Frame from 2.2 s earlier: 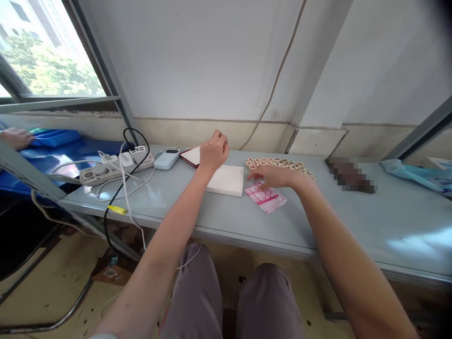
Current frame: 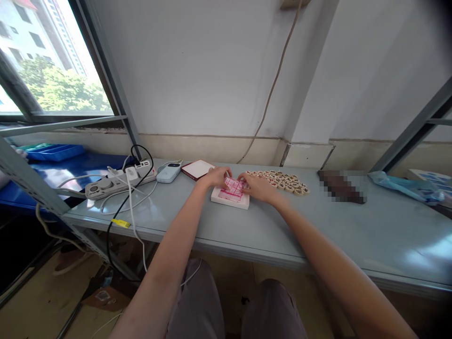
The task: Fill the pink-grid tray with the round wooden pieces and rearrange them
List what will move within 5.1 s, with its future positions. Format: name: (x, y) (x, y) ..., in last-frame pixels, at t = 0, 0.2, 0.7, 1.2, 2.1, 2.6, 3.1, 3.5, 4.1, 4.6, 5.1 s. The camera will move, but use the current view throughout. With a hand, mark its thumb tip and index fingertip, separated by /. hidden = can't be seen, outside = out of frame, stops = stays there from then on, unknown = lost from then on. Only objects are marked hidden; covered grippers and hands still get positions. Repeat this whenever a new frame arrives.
folded pink-grid plastic sheet: (232, 189) (232, 190) (231, 189) (233, 192) (242, 201) stops
white square tray: (231, 194) (231, 194) (231, 194) (231, 194) (238, 194) (244, 202) (250, 203) (248, 203) (250, 203) (250, 201) (244, 202)
round wooden chess piece: hidden hidden hidden hidden (258, 178) (240, 185) (233, 189) (233, 189) (233, 189) hidden hidden
round wooden chess piece: hidden hidden hidden hidden hidden hidden (253, 177) (264, 184) (239, 189) stops
left hand: (228, 190)/(231, 179) (230, 185)/(228, 180) (225, 183)/(228, 179) (224, 184)/(226, 175) (228, 183)/(227, 182) (232, 186)/(233, 186) (237, 188)/(238, 187) (236, 192)/(237, 187) (238, 184)/(236, 188) (243, 191)/(242, 188) (241, 190)/(241, 188)
right hand: (245, 189)/(239, 181) (246, 188)/(241, 182) (245, 189)/(243, 191) (244, 190)/(242, 188) (255, 181)/(258, 181) (240, 189)/(240, 186) (252, 181)/(248, 178) (263, 191)/(261, 187) (244, 192)/(238, 186) (256, 180)/(250, 172) (252, 184)/(251, 182)

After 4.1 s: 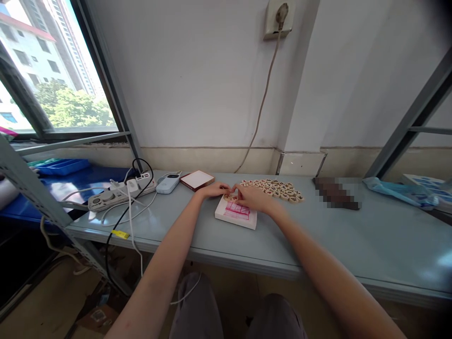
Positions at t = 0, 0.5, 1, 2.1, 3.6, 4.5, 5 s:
small bunch of round wooden pieces: hidden (248, 186) (250, 188) (240, 198) stops
round wooden chess piece: hidden hidden hidden hidden (257, 187) (248, 200) (249, 201)
left hand: (233, 193)/(232, 197) (238, 200)/(237, 197) (236, 199)/(237, 197) (239, 201)/(240, 198) (232, 201)/(237, 196) stops
right hand: (239, 200)/(234, 195) (251, 188)/(245, 181) (247, 193)/(247, 191) (241, 202)/(242, 199) (254, 190)/(256, 189) (248, 203)/(248, 201) (250, 199)/(248, 198)

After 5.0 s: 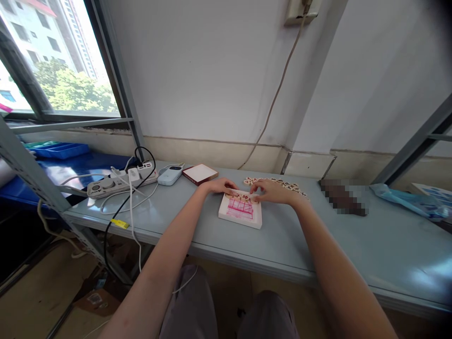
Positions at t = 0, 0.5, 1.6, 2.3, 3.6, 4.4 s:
small bunch of round wooden pieces: hidden (269, 191) (233, 193) hidden hidden hidden
left hand: (237, 196)/(240, 194) (234, 191)/(233, 191) (232, 188)/(233, 190) (232, 197)/(235, 190) (237, 199)/(239, 190) (237, 197)/(240, 189)
right hand: (255, 198)/(253, 196) (270, 198)/(268, 195) (230, 198)/(235, 198) (266, 189)/(266, 187) (273, 193)/(273, 190) (264, 191)/(266, 190)

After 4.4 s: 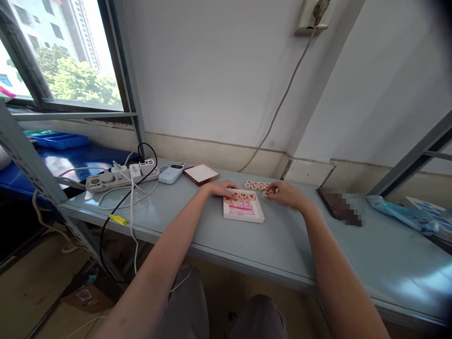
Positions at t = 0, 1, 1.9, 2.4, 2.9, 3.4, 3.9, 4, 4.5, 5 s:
small bunch of round wooden pieces: hidden (276, 193) (267, 191) (252, 201) (253, 200) (251, 202) (251, 202) (251, 202) hidden hidden
small bunch of round wooden pieces: hidden hidden hidden hidden hidden (264, 187) (263, 192) (265, 190) (241, 196) (234, 205)
left hand: (238, 201)/(240, 193) (248, 203)/(245, 193) (245, 201)/(244, 194) (237, 205)/(243, 192) (235, 203)/(242, 193) (234, 202)/(240, 192) (237, 195)/(240, 190) stops
right hand: (265, 196)/(266, 195) (272, 193)/(274, 193) (260, 196)/(261, 195) (253, 206)/(253, 201) (253, 203)/(253, 199) (264, 195)/(262, 192) (261, 193)/(263, 196) (261, 192)/(264, 194) (236, 203)/(236, 198) (233, 207)/(234, 209)

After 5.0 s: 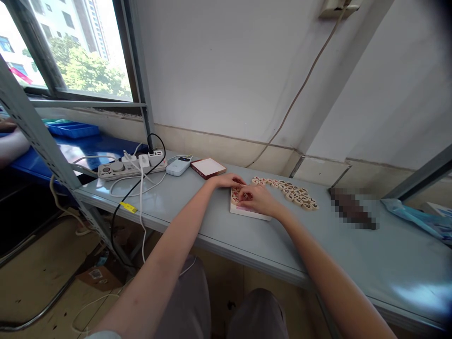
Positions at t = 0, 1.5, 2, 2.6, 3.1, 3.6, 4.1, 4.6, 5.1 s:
small bunch of round wooden pieces: hidden hidden hidden (275, 183) (258, 197) (256, 202) (256, 202) hidden hidden
small bunch of round wooden pieces: hidden hidden hidden hidden hidden hidden (267, 188) (262, 199) (261, 201)
left hand: (244, 188)/(247, 188) (243, 193)/(249, 187) (245, 199)/(249, 189) (245, 188)/(245, 189) (245, 190)/(246, 189) (256, 191)/(253, 187) (255, 193)/(252, 188) (249, 203)/(254, 186) (248, 198)/(250, 187)
right hand: (240, 201)/(242, 203) (246, 202)/(242, 198) (269, 185)/(261, 176) (266, 187)/(267, 186) (254, 206)/(250, 200) (272, 185)/(260, 177) (264, 189)/(262, 188) (263, 204)/(259, 200) (263, 208)/(259, 201)

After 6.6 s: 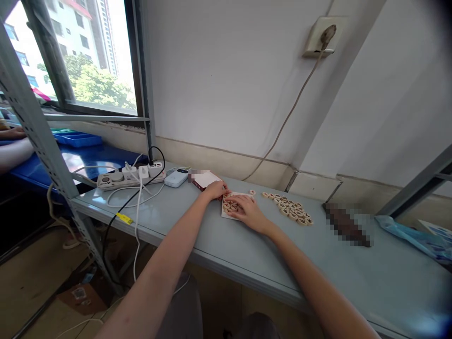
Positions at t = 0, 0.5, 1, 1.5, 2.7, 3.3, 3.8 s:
round wooden chess piece: hidden hidden hidden hidden (266, 196) (254, 197) (247, 210)
right hand: (230, 208)/(227, 203) (242, 197)/(242, 201) (254, 199)/(253, 195) (254, 200)/(254, 198) (265, 201)/(265, 197) (256, 199)/(253, 197) (247, 210)/(248, 216)

